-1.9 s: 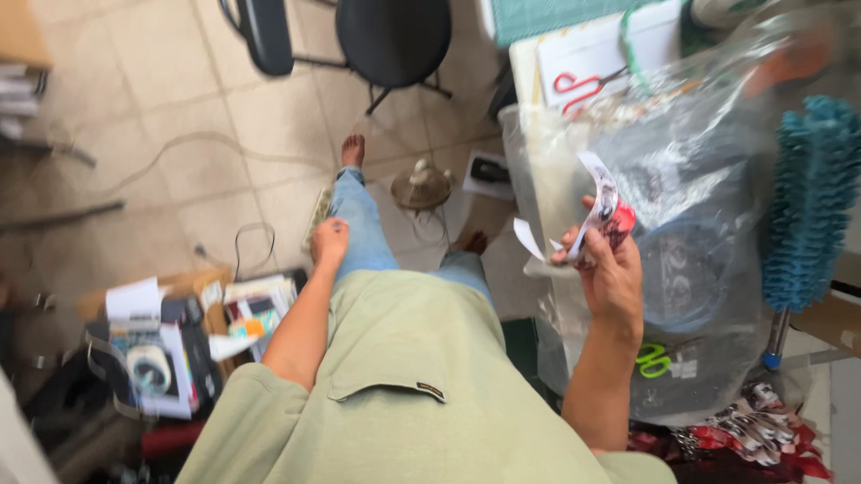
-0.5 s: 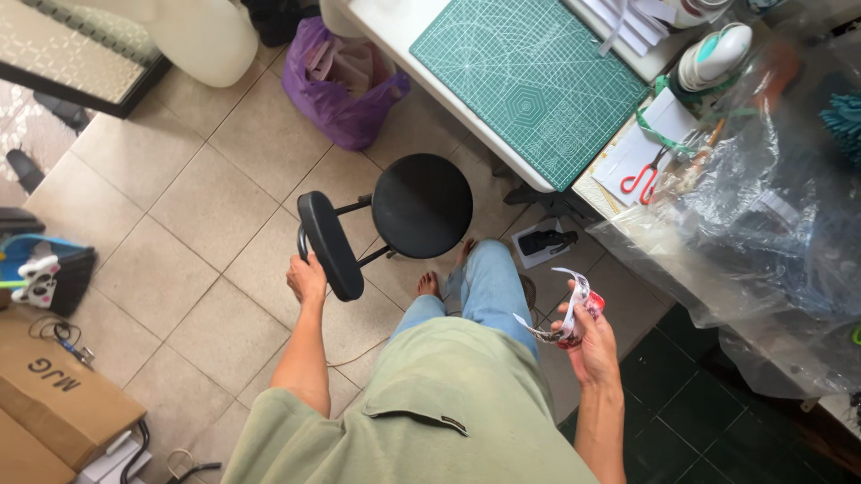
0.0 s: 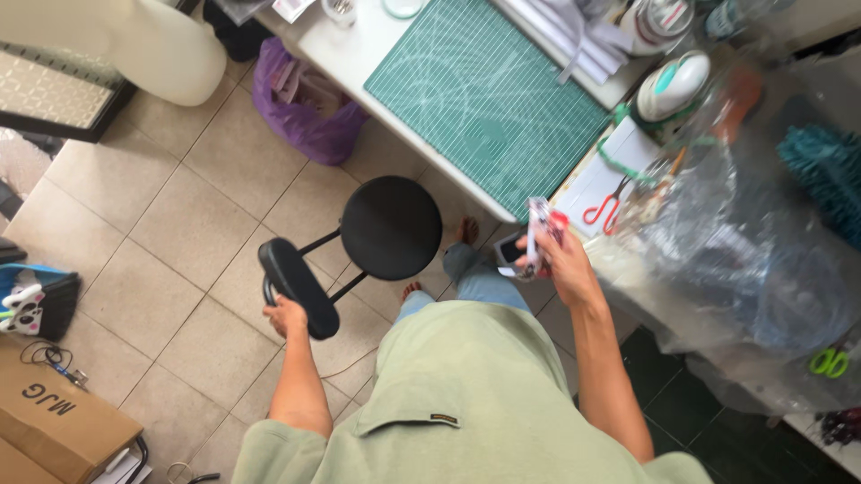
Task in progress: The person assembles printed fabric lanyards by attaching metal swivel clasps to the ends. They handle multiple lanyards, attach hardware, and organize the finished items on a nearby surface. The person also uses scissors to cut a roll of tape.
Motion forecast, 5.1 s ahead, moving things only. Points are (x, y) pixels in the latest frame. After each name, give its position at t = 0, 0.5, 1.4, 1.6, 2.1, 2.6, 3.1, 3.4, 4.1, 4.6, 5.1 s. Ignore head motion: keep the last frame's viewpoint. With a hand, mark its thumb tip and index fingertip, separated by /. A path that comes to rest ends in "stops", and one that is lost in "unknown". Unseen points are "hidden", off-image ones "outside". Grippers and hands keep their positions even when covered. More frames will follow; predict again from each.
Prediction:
red printed lanyard strip: (556, 223) (519, 81) stops
white KRAAZ lanyard strip: (534, 242) (493, 71) (488, 103) (488, 111) (490, 130) (506, 113) (534, 98) (528, 98) (496, 97) stops
white KRAAZ lanyard strip: (534, 242) (492, 73) (487, 107) (488, 115) (490, 133) (508, 115) (536, 99) (530, 99) (497, 99) (489, 101) (489, 101)
white paper strip with mirrored print: hidden hidden outside outside outside outside outside outside outside (432, 135) (457, 129)
left hand: (271, 284)/(260, 303) (405, 226)/(391, 213) (444, 102)/(460, 62) (439, 110)/(456, 73) (436, 123)/(449, 91) (448, 111)/(457, 75) (402, 53)/(403, 23) outside (350, 13)/(352, 10) (403, 71)/(407, 66) (395, 68)/(394, 65)
right hand: (540, 232)/(532, 228) (528, 115)/(537, 94) (508, 152)/(523, 126) (511, 166)/(523, 141) (514, 190)/(526, 169) (531, 170)/(542, 153) (570, 140)/(576, 137) (555, 147)/(561, 140) (520, 136)/(536, 120) (457, 209)/(458, 194) (537, 188)/(550, 180)

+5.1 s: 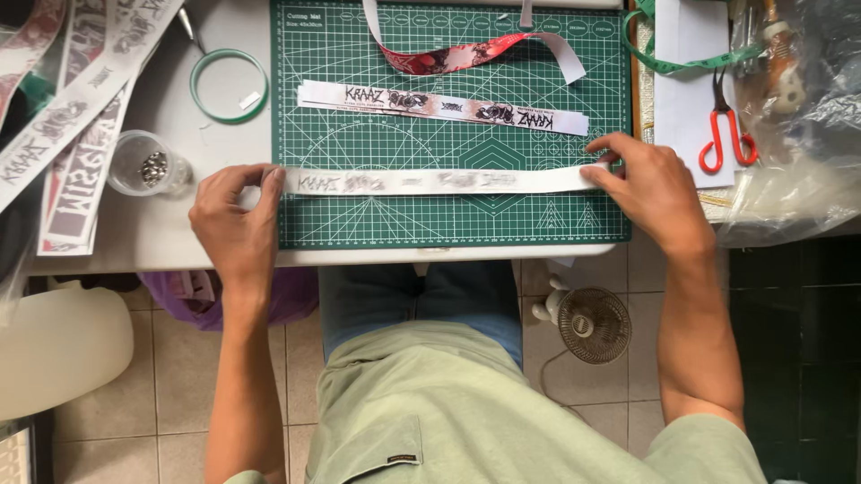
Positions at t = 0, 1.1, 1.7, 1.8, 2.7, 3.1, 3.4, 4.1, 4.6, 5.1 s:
white KRAAZ lanyard strip: (451, 106) (456, 110) (454, 186) (440, 190) (443, 198) (436, 196) (436, 197) (435, 201) (435, 203) (446, 197)
white paper strip with mirrored print: (424, 180) (457, 185) stops
left hand: (279, 173)/(273, 171) (436, 171)/(425, 127) (356, 183)/(338, 180) (343, 185)/(329, 181) (293, 196)/(287, 179) (293, 185)/(285, 174) (292, 187)/(284, 176) (290, 191)/(284, 183) (290, 194)/(283, 184) (299, 195)/(296, 188)
right hand: (588, 168)/(594, 145) (549, 139)/(552, 127) (597, 180)/(597, 169) (585, 183)/(583, 171) (579, 198)/(582, 184) (566, 196)/(569, 182) (565, 197)/(572, 184) (567, 199)/(576, 187) (570, 202)/(579, 191) (575, 193)/(587, 183)

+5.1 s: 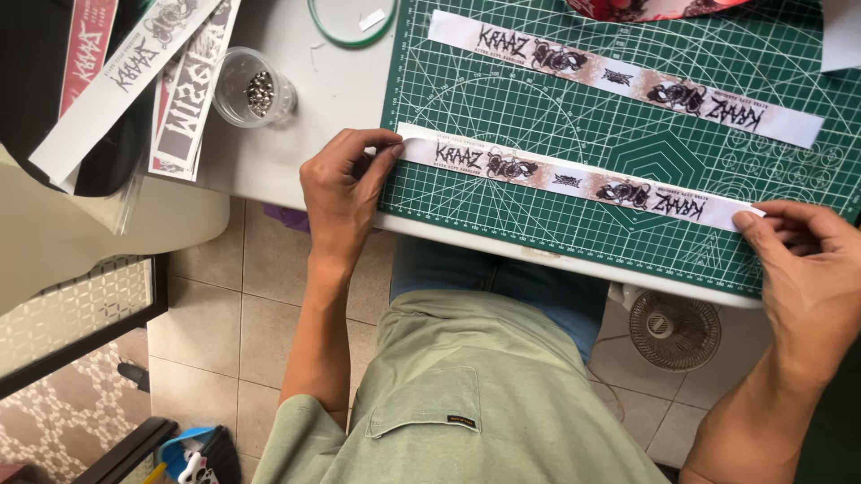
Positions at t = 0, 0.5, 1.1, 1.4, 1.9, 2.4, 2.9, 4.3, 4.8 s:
left hand: (397, 144)/(395, 135) (398, 149)/(400, 137) (402, 134)/(400, 118) (400, 136)/(399, 123) (388, 168)/(394, 162) (391, 139)/(392, 127) (398, 130)/(396, 115) (393, 130)/(386, 113) (385, 136)/(381, 116)
right hand: (741, 212)/(765, 204) (746, 212)/(770, 205) (746, 211)/(770, 203) (746, 213)/(770, 204) (746, 212)/(770, 203) (742, 212)/(766, 203) (744, 212)/(769, 205) (730, 222)/(751, 211) (730, 231)/(742, 225)

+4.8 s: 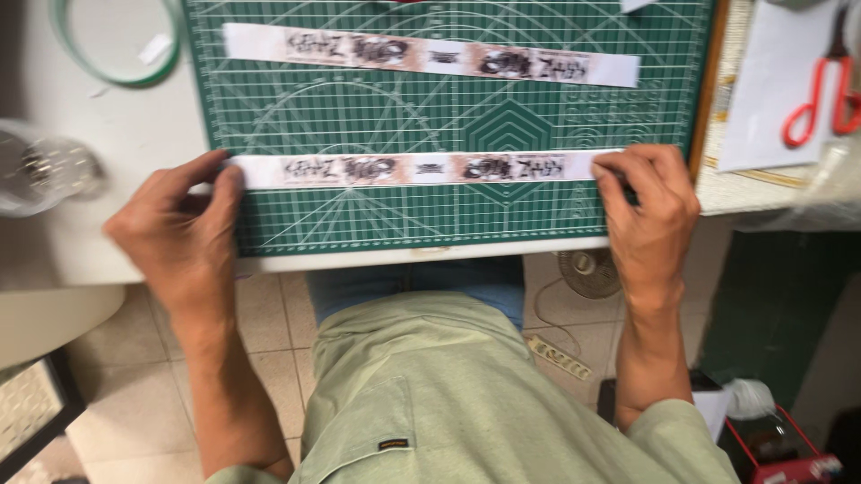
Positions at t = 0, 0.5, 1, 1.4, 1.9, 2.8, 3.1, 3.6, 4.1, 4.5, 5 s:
left hand: (234, 166)/(221, 147) (250, 164)/(237, 150) (260, 175)/(252, 151) (435, 242)/(393, 177) (441, 284)/(397, 185) (438, 282)/(396, 185) (438, 281)/(396, 186) (440, 270)/(392, 181) (449, 261)/(402, 172) (444, 262)/(395, 174) (433, 270)/(390, 182)
right hand: (599, 169)/(606, 162) (608, 178)/(606, 170) (603, 165)/(604, 161) (602, 169)/(602, 166) (568, 205)/(579, 178) (571, 195)/(573, 173) (571, 194)/(574, 173) (577, 189)/(580, 169) (585, 183)/(582, 164) (580, 185)/(580, 166) (580, 194)/(583, 175)

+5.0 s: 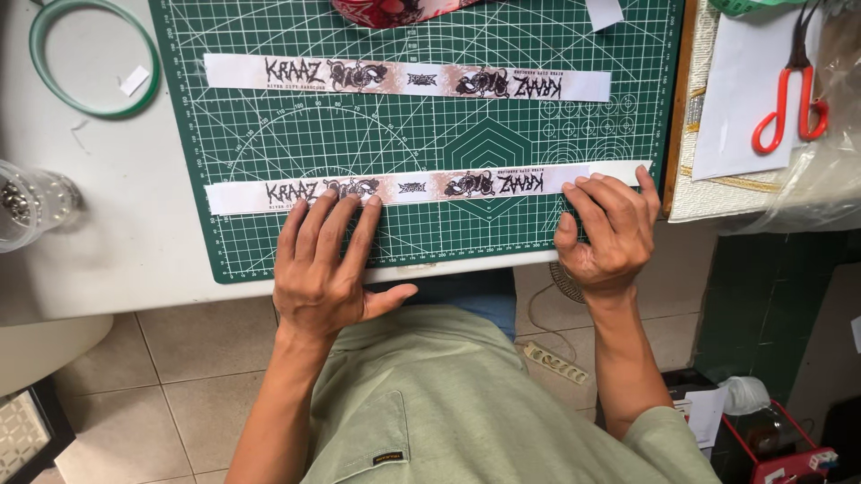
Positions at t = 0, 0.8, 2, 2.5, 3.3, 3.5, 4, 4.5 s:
left hand: (421, 287)/(375, 201) (421, 287)/(375, 200) (424, 280)/(379, 195) (417, 281)/(371, 195) (391, 255)/(355, 180) (390, 246)/(354, 177) (406, 232)/(368, 168) (336, 155)/(313, 112)
right hand: (563, 206)/(566, 186) (568, 201)/(566, 182) (570, 194)/(570, 176) (565, 194)/(567, 175) (776, 65)/(792, 46) (750, 22)/outside outside outside

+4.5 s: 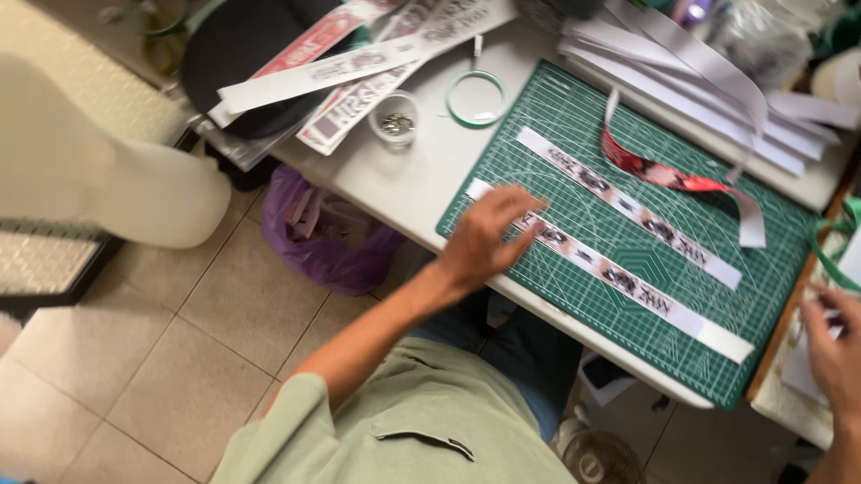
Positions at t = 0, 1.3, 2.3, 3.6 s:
thin green tape roll: (476, 98) (608, 222) (538, 230) (481, 172)
left hand: (536, 231)/(541, 202) (595, 268)/(599, 246) (530, 234)/(534, 190) (448, 138)/(515, 153)
right hand: (806, 306)/(810, 299) (623, 242)/(614, 229) (560, 268)/(557, 257) (550, 299)/(539, 284)

